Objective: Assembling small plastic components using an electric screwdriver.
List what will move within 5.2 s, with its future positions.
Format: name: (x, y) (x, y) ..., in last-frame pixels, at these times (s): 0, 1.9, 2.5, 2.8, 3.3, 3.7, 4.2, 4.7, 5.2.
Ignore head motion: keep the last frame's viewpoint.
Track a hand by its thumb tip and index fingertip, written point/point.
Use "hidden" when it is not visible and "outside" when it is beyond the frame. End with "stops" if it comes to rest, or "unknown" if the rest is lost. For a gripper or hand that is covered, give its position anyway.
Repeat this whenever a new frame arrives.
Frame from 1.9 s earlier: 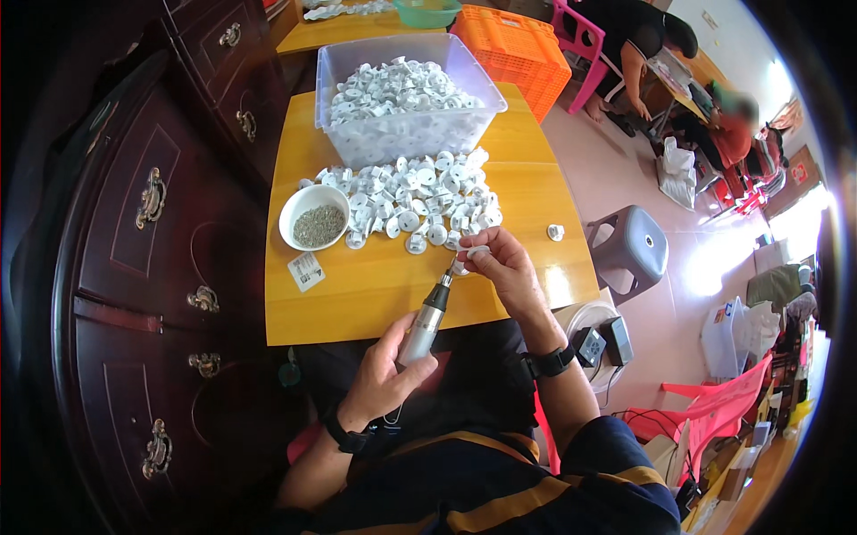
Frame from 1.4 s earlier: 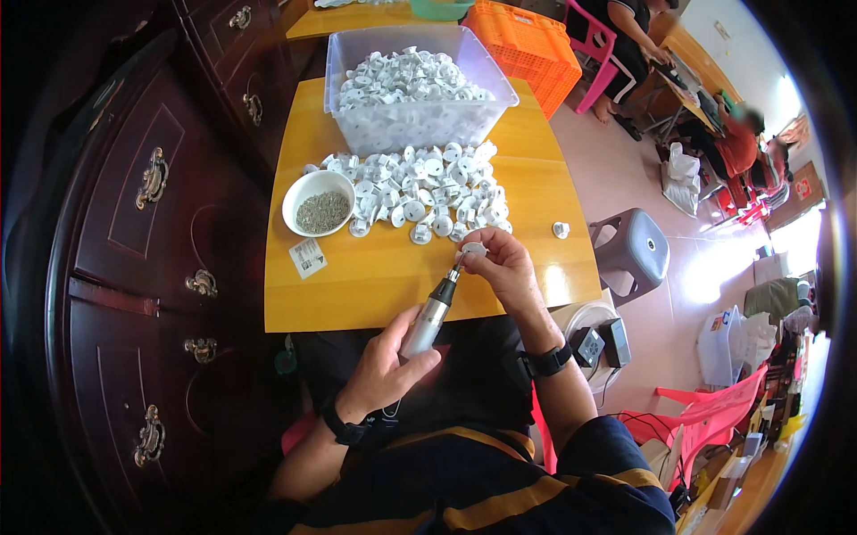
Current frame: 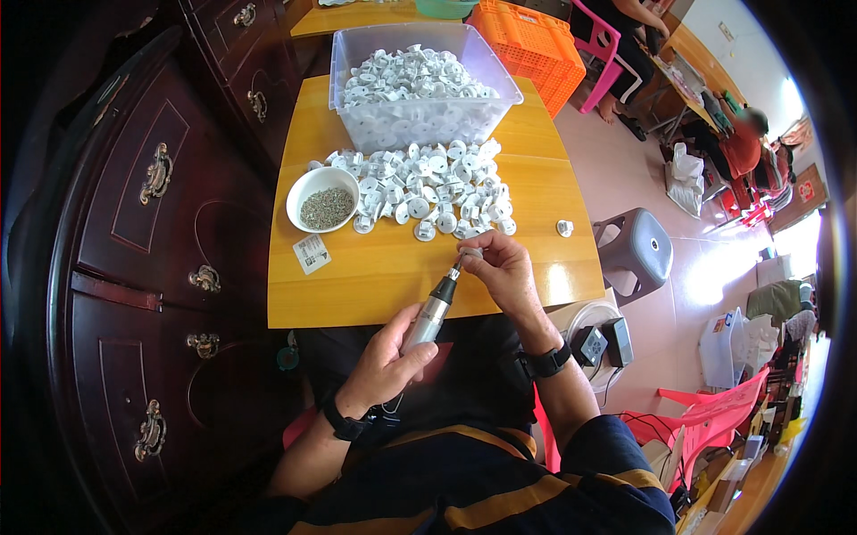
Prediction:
silver electric screwdriver: (431, 316) (333, 271) (335, 271) (341, 272) (432, 309) (431, 315) (433, 316) (434, 316) (414, 304)
small white plastic component: (470, 254) (554, 239) stops
tiny metal screw: hidden hidden hidden hidden (469, 239) (464, 251) (464, 255) (465, 257) (440, 238)
left hand: (435, 346)/(432, 309) (352, 304)/(339, 263) (354, 305)/(339, 264) (355, 306)/(342, 265) (435, 346)/(427, 297) (436, 351)/(426, 301) (437, 354)/(428, 306) (437, 355)/(433, 310) (426, 340)/(412, 295)
right hand: (462, 257)/(463, 246) (348, 210)/(348, 197) (349, 209)/(345, 201) (346, 192)/(347, 184) (473, 228)/(468, 234) (472, 239)/(471, 238) (473, 243)/(474, 239) (473, 246)/(472, 242) (464, 256)/(470, 242)

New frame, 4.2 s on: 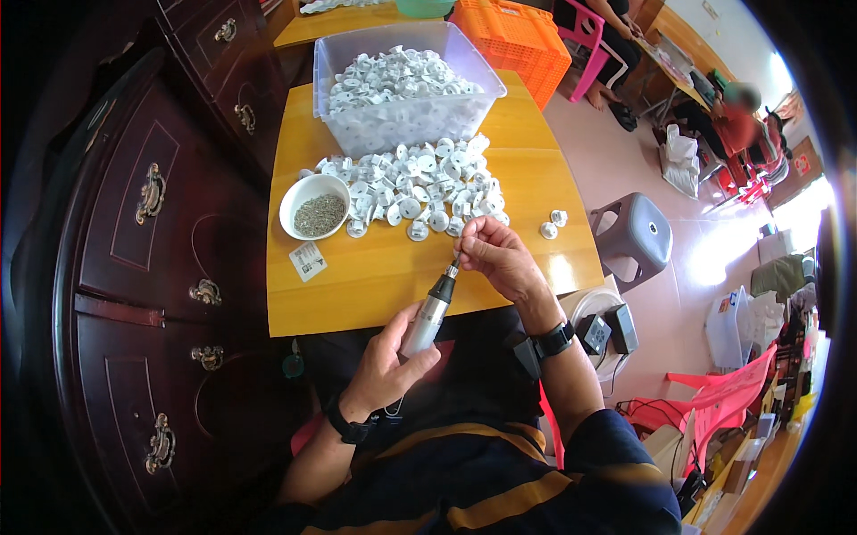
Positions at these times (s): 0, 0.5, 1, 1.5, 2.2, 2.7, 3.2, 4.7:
silver electric screwdriver: (431, 314) (432, 315) (412, 304) (416, 306) (426, 315) (425, 315) (424, 316) (417, 308)
small white plastic component: hidden hidden (461, 250) (468, 249) (463, 245) (460, 248) (460, 249) (553, 240)
tiny metal screw: (459, 251) (460, 254) (434, 237) (441, 237) (453, 253) hidden hidden hidden
left hand: (438, 352)/(426, 305) (437, 353)/(432, 309) (426, 339)/(409, 295) (427, 340)/(411, 295) (436, 347)/(420, 302) (434, 348)/(418, 307) (432, 347)/(419, 308) (426, 340)/(416, 301)
right hand: (467, 240)/(468, 235) (467, 242)/(466, 239) (459, 253)/(465, 238) (464, 253)/(469, 238) (457, 249)/(453, 236) (455, 252)/(452, 239) (455, 253)/(452, 242) (559, 219)/(559, 203)

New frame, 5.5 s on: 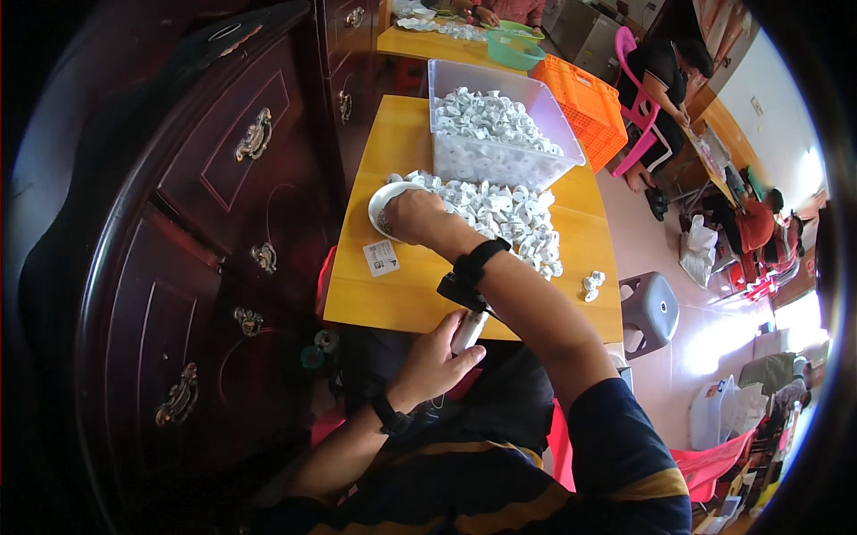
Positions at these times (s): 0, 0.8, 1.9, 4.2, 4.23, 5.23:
left hand: (482, 350)/(469, 316) (474, 353)/(463, 322) (479, 370)/(475, 328) stops
right hand: (396, 222)/(397, 211) (415, 211)/(413, 204) (520, 287)/(522, 281) (524, 282)/(521, 269) (521, 283)/(518, 270) (510, 286)/(508, 275)

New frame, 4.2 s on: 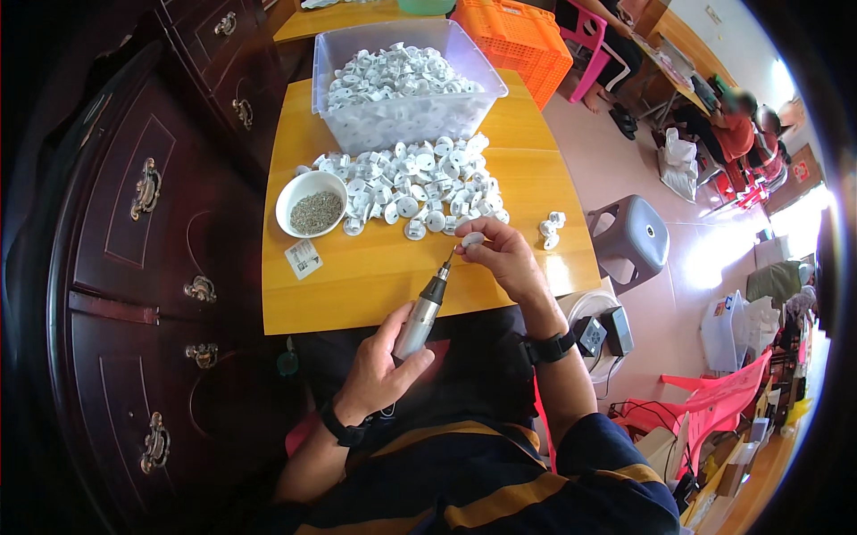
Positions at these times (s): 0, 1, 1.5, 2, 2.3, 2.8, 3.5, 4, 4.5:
silver electric screwdriver: (423, 316) (421, 315) (421, 316) (418, 317) (420, 315) (413, 315) (410, 304) (311, 280) (318, 281)
small white plastic component: (473, 241) (460, 246) (459, 248) (454, 254) (456, 253) (566, 228) (565, 233) stops
left hand: (429, 354)/(415, 308) (433, 350)/(413, 299) (431, 348)/(413, 302) (424, 346)/(417, 309) (423, 349)/(419, 311) (423, 349)/(410, 306) (422, 339)/(408, 298) (330, 300)/(316, 269) (338, 303)/(327, 271)
right hand: (467, 246)/(460, 232) (453, 253)/(450, 240) (451, 255)/(449, 240) (445, 261)/(444, 248) (447, 258)/(447, 248) (549, 217)/(547, 207) (539, 199)/(541, 182) (341, 200)/(340, 197) (336, 208)/(336, 195)

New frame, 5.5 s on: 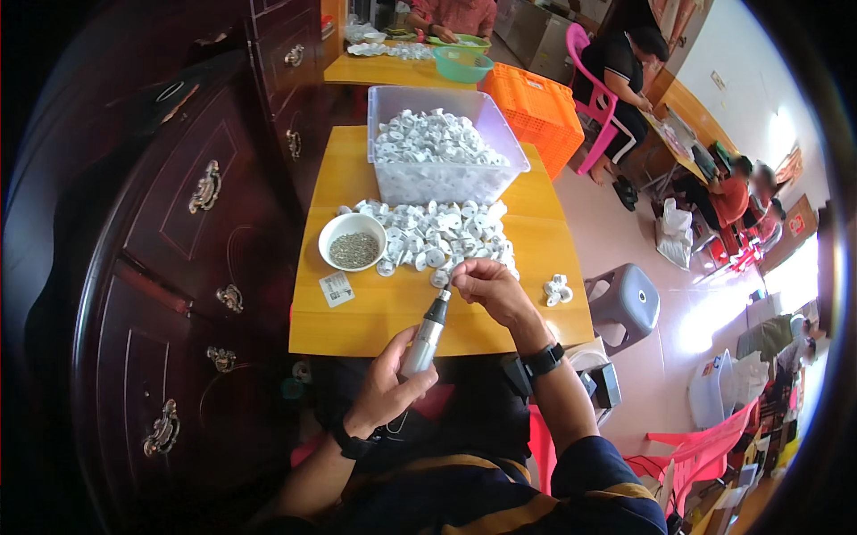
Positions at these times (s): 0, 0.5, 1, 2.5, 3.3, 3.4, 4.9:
silver electric screwdriver: (426, 338) (439, 355) (443, 365) (436, 355) stops
small white plastic component: (513, 274) (513, 274) (513, 274) (511, 277) (510, 280) (506, 282) (468, 299)
tiny metal screw: (451, 280) (473, 301) (481, 315) (473, 299) (469, 297) (469, 298) hidden
left hand: (433, 371)/(424, 328) (440, 392)/(437, 347) (443, 398)/(441, 353) (440, 392)/(433, 345) (437, 389)/(431, 345) stops
right hand: (457, 279)/(455, 278) (480, 297)/(476, 293) (485, 311)/(482, 301) (502, 290)/(507, 276) (508, 279)/(504, 271) (503, 281)/(498, 272) (461, 303)/(457, 289)

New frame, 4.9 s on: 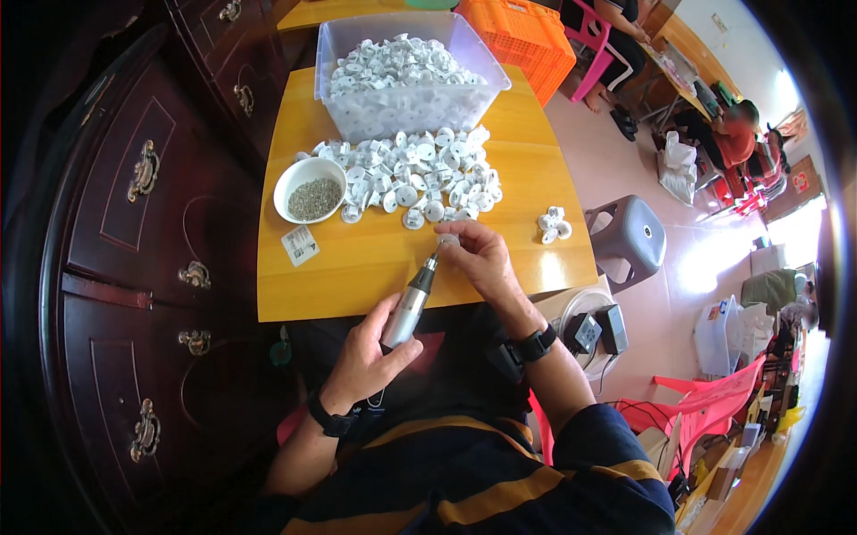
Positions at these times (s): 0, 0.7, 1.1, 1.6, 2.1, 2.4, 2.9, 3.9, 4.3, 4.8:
small white plastic component: (447, 241) (446, 245) (443, 246) (515, 215) (539, 229) (553, 239) stops
tiny metal screw: hidden hidden hidden hidden hidden hidden hidden hidden (441, 223) (433, 241)
right hand: (442, 245)/(436, 229) (438, 251)/(435, 236) (435, 252)/(431, 239) (510, 217)/(510, 207) (503, 202)/(499, 177) (346, 196)/(340, 186) (326, 198)/(330, 187) (344, 187)/(350, 186) (441, 204)/(439, 212) (438, 224)/(438, 224)

